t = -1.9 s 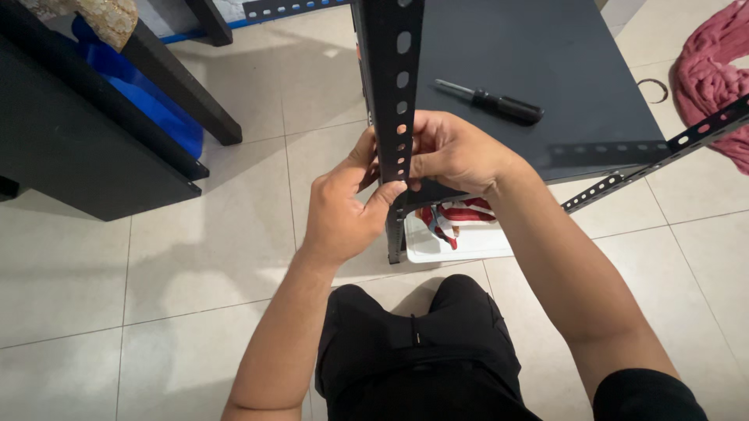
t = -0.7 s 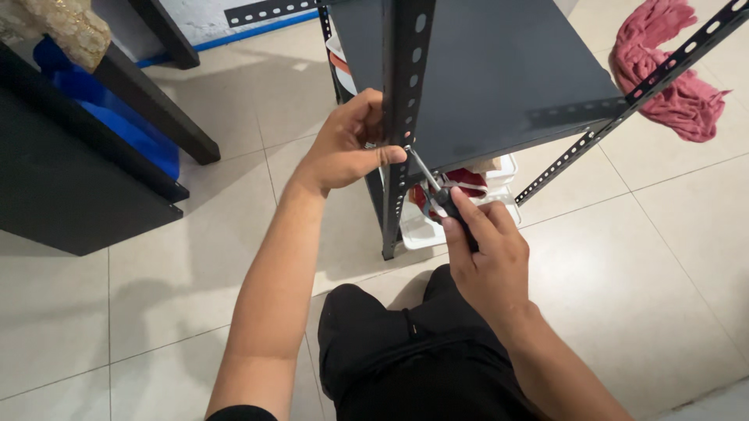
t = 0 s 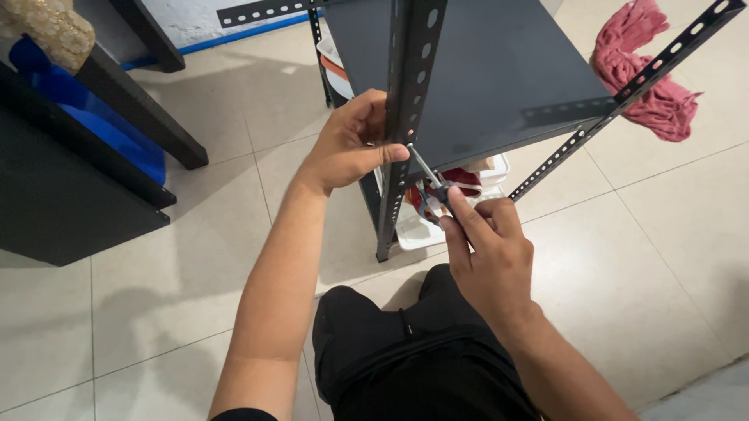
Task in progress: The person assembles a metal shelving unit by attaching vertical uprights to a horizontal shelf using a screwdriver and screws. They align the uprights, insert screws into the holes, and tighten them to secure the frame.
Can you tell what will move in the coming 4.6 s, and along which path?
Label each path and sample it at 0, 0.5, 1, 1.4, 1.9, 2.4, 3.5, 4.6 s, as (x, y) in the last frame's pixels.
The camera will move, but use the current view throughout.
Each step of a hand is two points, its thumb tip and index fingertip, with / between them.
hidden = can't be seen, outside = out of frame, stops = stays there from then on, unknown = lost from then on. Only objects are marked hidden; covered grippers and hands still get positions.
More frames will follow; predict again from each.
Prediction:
black-handled screwdriver: (445, 195) (431, 203) (428, 202) (425, 202) (476, 237) (518, 237) (537, 315) (494, 258)
black slotted metal upright: (412, 76) (417, 72) (419, 68) (417, 69) (407, 50) (386, 45) (394, 99) (391, 69)
left hand: (407, 159)/(404, 119) (407, 159)/(407, 118) (400, 149)/(408, 114) (398, 150)/(406, 114) (399, 153)/(377, 90) (393, 152)/(373, 101) (421, 152)/(376, 104) (397, 119)/(400, 112)
right hand: (445, 219)/(451, 189) (431, 215)/(432, 182) (440, 211)/(420, 192) (437, 197)/(427, 208) (481, 239)/(455, 229) (520, 245)/(492, 234) (522, 310)/(525, 324) (497, 258)/(473, 233)

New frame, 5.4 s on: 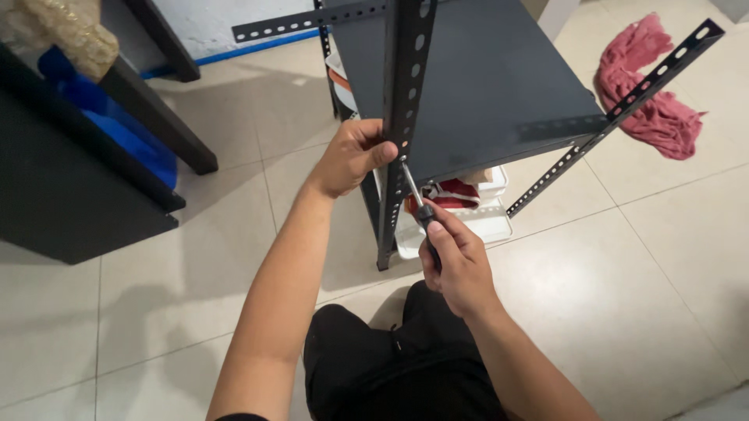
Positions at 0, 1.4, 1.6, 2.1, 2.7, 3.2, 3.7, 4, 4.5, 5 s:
left hand: (392, 153)/(401, 150) (390, 158)/(400, 158) (389, 159)/(401, 156) (389, 159)/(399, 160) (388, 156)/(398, 160) (390, 158)/(397, 164) (394, 163)/(394, 173) (384, 166)/(402, 160) (384, 167)/(400, 158) (374, 157)/(401, 156)
right hand: (435, 225)/(418, 204) (435, 232)/(416, 216) (433, 233)/(415, 214) (436, 231)/(415, 215) (439, 225)/(406, 214) (423, 224)/(430, 197) (431, 236)/(429, 204) (429, 228)/(426, 196) stops

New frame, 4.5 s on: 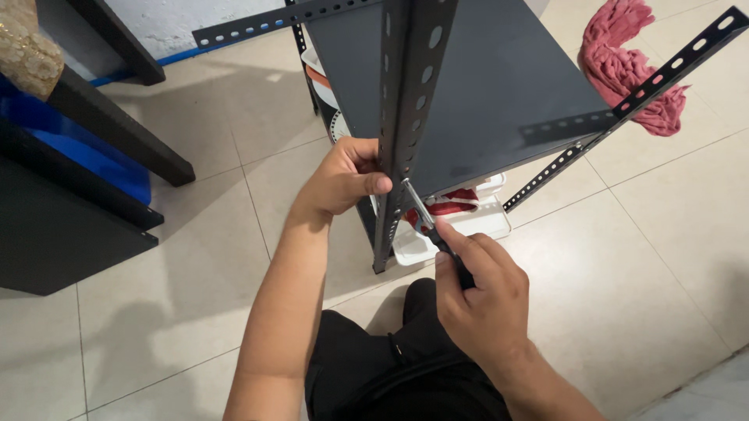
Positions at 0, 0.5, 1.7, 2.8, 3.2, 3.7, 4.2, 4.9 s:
black-handled screwdriver: (438, 235) (437, 236) (437, 236) (441, 234) (440, 233) (440, 233) (430, 172) (430, 201)
black slotted metal upright: (411, 91) (408, 90) (413, 81) (416, 79) (405, 80) (402, 77) (402, 74) (413, 76)
left hand: (387, 185)/(402, 169) (374, 173)/(401, 165) (408, 157)/(405, 167) (363, 173)/(363, 167) (405, 194)/(402, 175) (401, 190)/(398, 177) (399, 194)/(401, 176) (398, 197)/(404, 175)
right hand: (443, 253)/(439, 220) (443, 252)/(439, 219) (444, 253)/(441, 221) (445, 251)/(444, 221) (445, 249)/(442, 217) (447, 250)/(443, 217) (409, 191)/(425, 175) (398, 195)/(428, 193)

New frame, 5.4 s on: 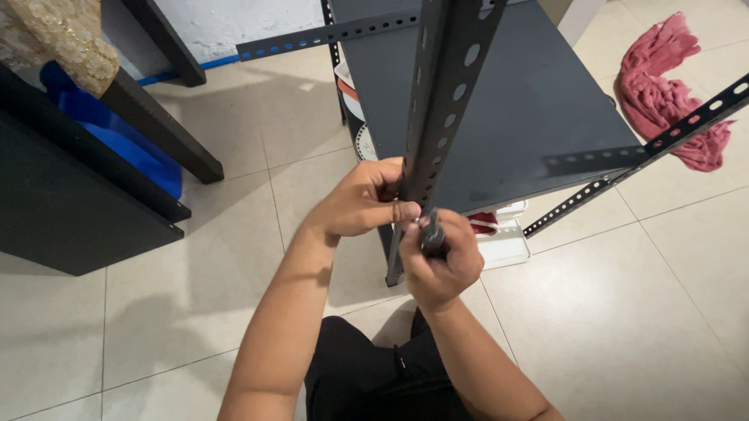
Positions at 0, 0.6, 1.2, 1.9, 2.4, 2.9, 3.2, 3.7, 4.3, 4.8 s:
black-handled screwdriver: (432, 235) (475, 195) (484, 172) (476, 183) (471, 190) (464, 180) (460, 176) (470, 183) stops
black slotted metal upright: (444, 103) (436, 94) (424, 73) (434, 80) (434, 83) (429, 89) (433, 93) (420, 105) (433, 102) (431, 98)
small silver screw: (425, 203) (429, 195) (431, 176) (425, 186) (423, 189) (421, 190) hidden hidden hidden hidden
left hand: (420, 215)/(424, 202) (426, 180)/(420, 153) (434, 147)/(415, 133) (432, 171)/(427, 135) (429, 175)/(427, 132) (428, 182)/(425, 134) (410, 176)/(411, 128) (321, 243)/(331, 237) (417, 147)/(422, 129) (413, 176)/(427, 165)
right hand: (416, 223)/(433, 227) (433, 202)/(453, 202) (438, 182)/(460, 180) (434, 192)/(459, 191) (430, 196)/(456, 196) (425, 191)/(447, 189) (426, 191)/(437, 189) (421, 198)/(446, 203) stops

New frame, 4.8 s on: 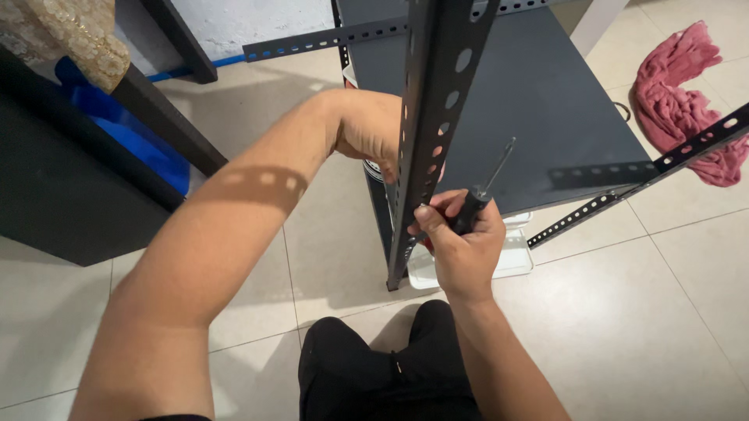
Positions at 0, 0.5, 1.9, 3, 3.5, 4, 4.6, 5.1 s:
black slotted metal upright: (439, 105) (446, 100) (467, 102) (466, 105) (438, 108) (391, 89) (407, 97) (433, 100)
left hand: (416, 183)/(431, 173) (426, 188)/(436, 188) (428, 191)/(426, 184) (437, 183)/(426, 179) (453, 150)/(452, 176) (414, 181)/(413, 184) (410, 187)/(428, 187) (426, 177)/(443, 174)

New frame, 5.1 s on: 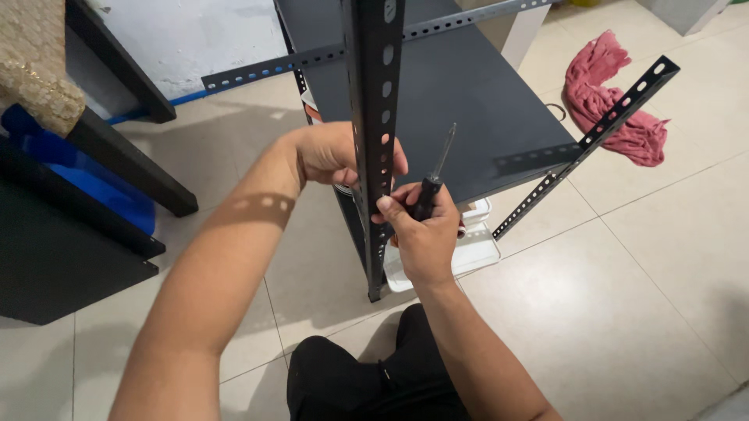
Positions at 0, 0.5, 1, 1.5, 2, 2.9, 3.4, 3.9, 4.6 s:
black-handled screwdriver: (432, 181) (433, 180) (434, 179) (432, 173) (435, 172) (427, 230) (406, 245) (410, 247) (411, 241)
black slotted metal upright: (376, 103) (376, 97) (380, 106) (373, 112) (377, 118) (374, 115) (376, 118) (376, 117) (382, 117)
left hand: (380, 172)/(396, 169) (348, 125)/(379, 137) (342, 142)/(380, 161) (371, 185)/(379, 176) (377, 191)/(377, 163) (370, 183)/(385, 171) (352, 173)/(382, 172) (353, 174)/(382, 177) (356, 173)/(387, 171)
right hand: (384, 196)/(410, 200) (385, 196)/(410, 200) (384, 194)/(410, 199) (385, 193)/(409, 195) (388, 193)/(411, 192) (430, 250)/(430, 212) (410, 269)/(407, 230) (415, 272)/(409, 232) (418, 263)/(414, 231)

